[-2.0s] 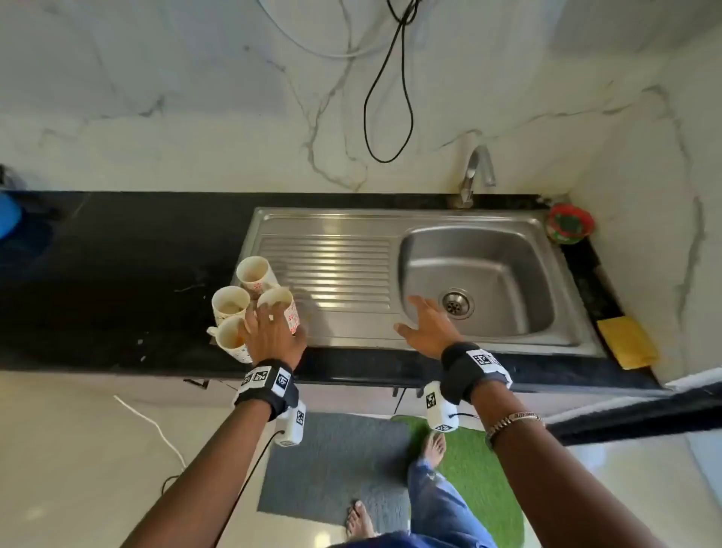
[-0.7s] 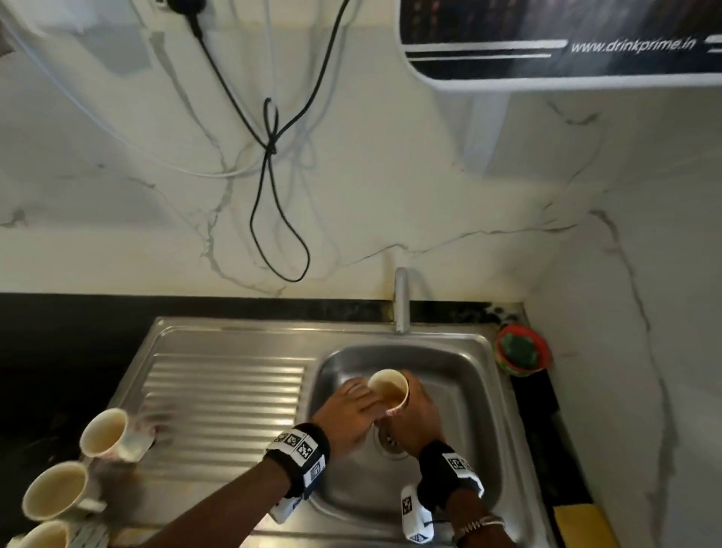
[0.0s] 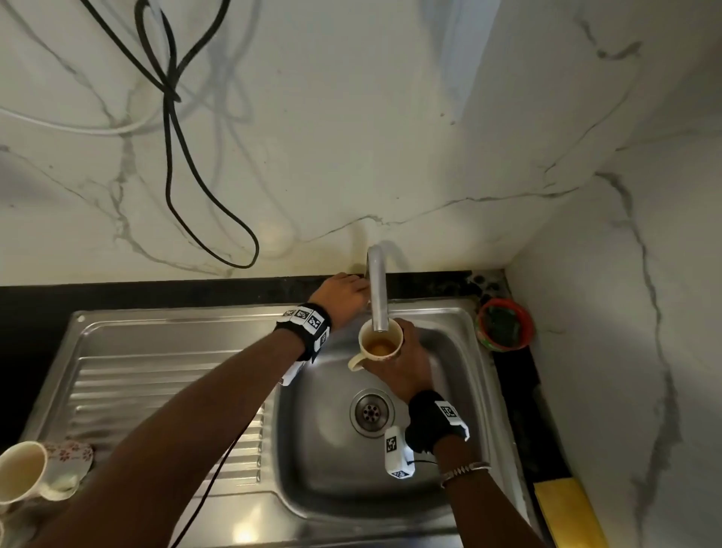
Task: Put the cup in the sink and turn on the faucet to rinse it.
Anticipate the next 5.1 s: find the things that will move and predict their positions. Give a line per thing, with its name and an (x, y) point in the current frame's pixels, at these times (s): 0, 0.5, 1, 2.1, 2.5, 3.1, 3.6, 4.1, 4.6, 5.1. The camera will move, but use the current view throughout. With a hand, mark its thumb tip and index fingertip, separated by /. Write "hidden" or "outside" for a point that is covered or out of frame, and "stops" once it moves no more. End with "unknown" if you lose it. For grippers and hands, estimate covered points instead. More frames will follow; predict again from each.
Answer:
white mug with red flowers: (380, 341) (373, 343) (375, 346) (375, 359) (373, 347) (374, 352) (381, 390) (419, 424) (421, 427) (423, 430)
white mug with red flowers: (43, 470) (43, 470) (43, 470) (43, 470) (43, 470) (43, 470) (43, 470) (43, 470) (43, 470) (58, 461)
left hand: (348, 311)/(359, 300) (342, 306)/(356, 301) (338, 310)/(356, 299) (344, 301)/(359, 296) (343, 302)/(353, 296) (359, 297)/(361, 300) (327, 333)/(334, 322) (305, 386)/(312, 373) (276, 390)/(281, 374) (87, 468)/(28, 442)
right hand: (357, 364)/(384, 327) (356, 362)/(382, 325) (359, 367)/(382, 325) (361, 358)/(372, 340) (359, 368)/(378, 323) (359, 376)/(375, 331) (380, 378)/(380, 388) (420, 430)/(432, 390) (355, 380)/(369, 364) (155, 461)/(159, 452)

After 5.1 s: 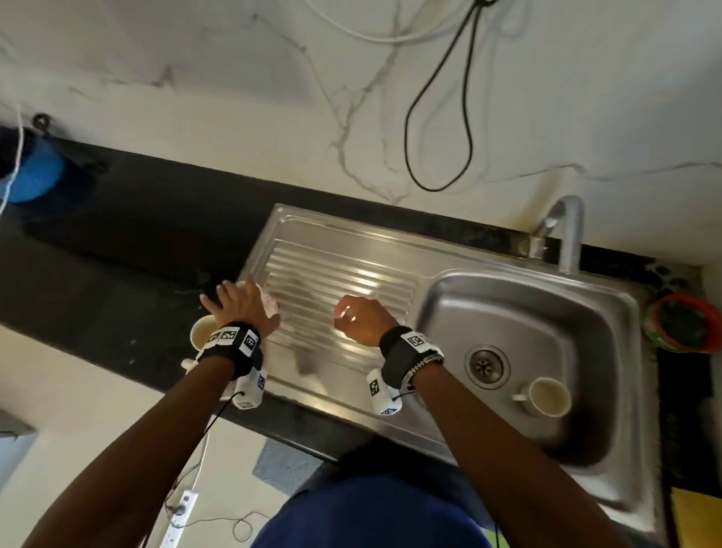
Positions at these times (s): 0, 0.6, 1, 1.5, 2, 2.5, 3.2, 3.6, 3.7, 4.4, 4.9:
white mug with red flowers: (263, 303) (370, 302) (529, 326) (578, 298) (570, 291) (568, 288) (569, 292) (539, 316) (544, 312) (559, 287) (555, 293)
metal faucet handle: (536, 245) (536, 245) (536, 245) (530, 247) (521, 255) stops
left hand: (283, 314)/(252, 282) (361, 319)/(375, 281) (505, 341)/(536, 307) (537, 257)/(529, 256) (515, 253)/(523, 258) (514, 251)/(534, 255) (521, 256)/(530, 255) (529, 258)/(534, 255) (529, 259)/(534, 255) (516, 257)/(531, 254) (514, 255)/(530, 255)
right hand: (336, 322)/(338, 318) (361, 321)/(376, 289) (490, 351)/(503, 310) (529, 325)/(560, 293) (521, 321)/(545, 286) (523, 320)/(543, 285) (520, 314)/(540, 285) (534, 304)/(508, 319) (522, 309)/(516, 315) (514, 311)/(545, 281) (509, 320)/(535, 291)

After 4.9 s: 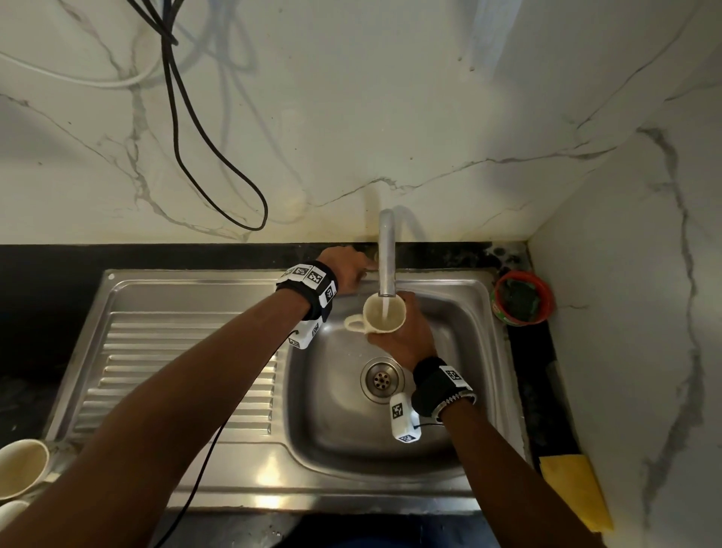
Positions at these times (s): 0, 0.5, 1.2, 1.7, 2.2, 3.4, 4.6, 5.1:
white mug with red flowers: (384, 314) (388, 320) (385, 323) (384, 357) (383, 408) (389, 424) stops
white mug with dark dots: (11, 515) (11, 515) (11, 515) (11, 515) (11, 515) outside (277, 430) (399, 349)
left hand: (359, 274)/(377, 268) (365, 272)/(372, 269) (362, 267)/(363, 267) (375, 273)/(375, 268) (302, 349)/(306, 320) (94, 469)/(63, 437) (333, 394)/(307, 358) (383, 276)/(375, 265)
right hand: (366, 343)/(385, 306) (382, 307)/(386, 309) (368, 342)/(389, 304) (374, 341)/(373, 346) (381, 430)/(378, 379) (177, 420)/(179, 407) (301, 409)/(299, 364) (377, 361)/(401, 319)

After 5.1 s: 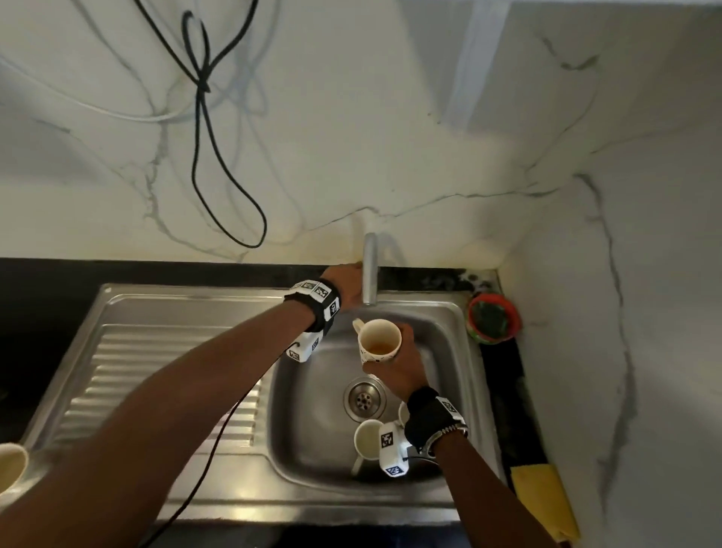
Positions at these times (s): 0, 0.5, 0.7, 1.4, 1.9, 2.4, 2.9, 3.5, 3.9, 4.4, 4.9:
white mug with dark dots: (379, 342) (362, 328) (366, 310) (362, 328) (367, 351) (360, 329) (377, 317) (371, 335) (378, 349) (354, 389) (321, 437)
left hand: (368, 292)/(362, 283) (352, 284)/(353, 287) (351, 286)/(355, 288) (350, 285)/(358, 288) (348, 287)/(351, 292) (348, 288)/(353, 290) (344, 286)/(351, 291) (356, 282)/(356, 280) (354, 289)/(355, 285) (289, 352)/(297, 340) (213, 404)/(221, 390)
right hand: (360, 368)/(384, 330) (355, 357)/(366, 317) (358, 344)/(370, 302) (350, 354)/(364, 319) (366, 339)/(360, 350) (346, 356)/(364, 318) (361, 347)/(377, 307) (361, 360)/(382, 320) (382, 337)/(376, 341) (344, 399)/(364, 366) (328, 463)/(322, 414)

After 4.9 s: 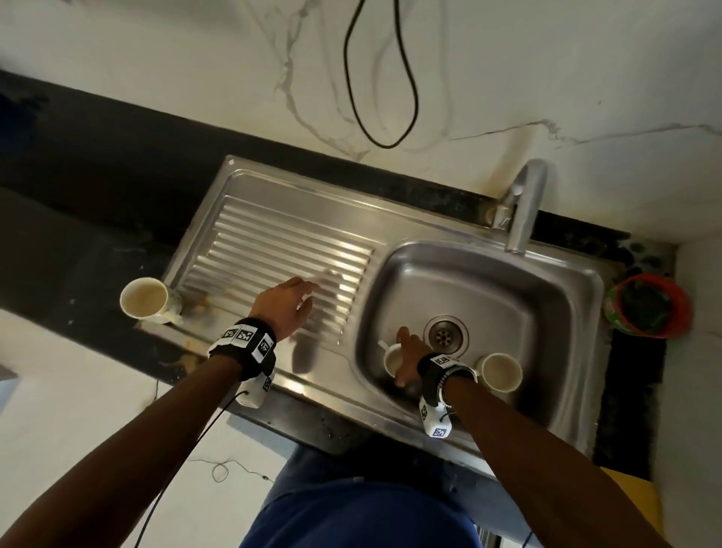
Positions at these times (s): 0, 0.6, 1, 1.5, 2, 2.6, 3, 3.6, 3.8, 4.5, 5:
white mug with lattice pattern: (150, 301) (150, 301) (189, 287) (381, 264) (488, 275) (487, 270) (490, 267) (471, 293) (466, 296) (497, 264) (492, 270)
metal faucet handle: (502, 215) (502, 215) (502, 215) (502, 215) (493, 213) (480, 225) stops
left hand: (309, 300)/(317, 289) (196, 303)/(174, 265) (194, 307)/(170, 274) (385, 280)/(367, 249) (505, 229)/(509, 213) (473, 221)/(477, 224) (470, 222)/(479, 225) (469, 221)/(476, 221) (467, 222)/(474, 222) (468, 223)/(474, 222) (467, 224)/(469, 225)
right hand: (399, 385)/(401, 338) (284, 293)/(291, 282) (232, 310)/(238, 296) (341, 288)/(373, 247) (464, 289)/(500, 265) (468, 283)/(500, 256) (469, 281)/(504, 254) (474, 284)/(469, 286) (480, 284)/(469, 293) (472, 284)/(505, 253) (468, 292)/(501, 262)

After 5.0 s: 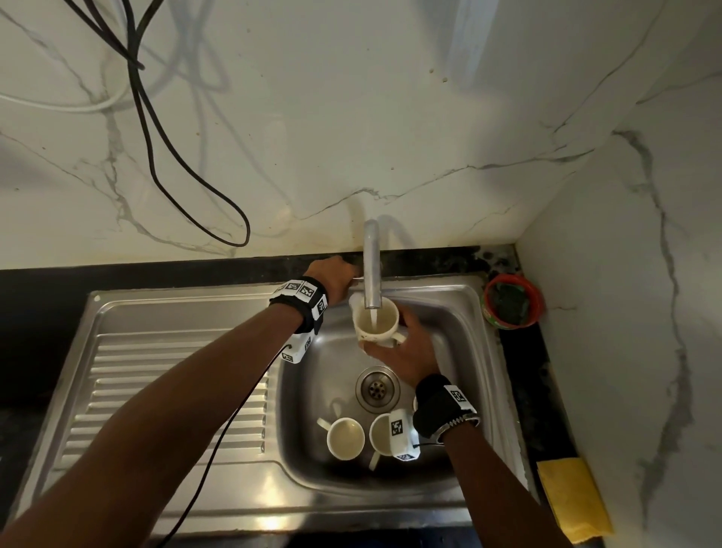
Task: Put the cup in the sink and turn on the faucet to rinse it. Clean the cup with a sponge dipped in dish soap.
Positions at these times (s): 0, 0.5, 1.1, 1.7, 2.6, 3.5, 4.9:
white mug with lattice pattern: (376, 321) (370, 344) (350, 363) (329, 380) hidden (343, 385) (343, 385)
metal faucet handle: (358, 277) (361, 269) (366, 266) stops
green scrub sponge: (510, 302) (510, 302) (510, 302) (510, 302) (510, 302) (509, 316) (511, 320)
left hand: (344, 284)/(348, 284) (375, 272)/(361, 273) (310, 344)/(315, 337) (286, 392)/(291, 385) (394, 387)/(409, 362) (481, 357)/(497, 319) (473, 388)/(500, 332)
right hand: (361, 350)/(380, 311) (358, 357)/(374, 328) (344, 361)/(353, 358) (326, 406)/(338, 366) (427, 400)/(437, 392) (513, 330)/(511, 328) (511, 331)/(517, 317)

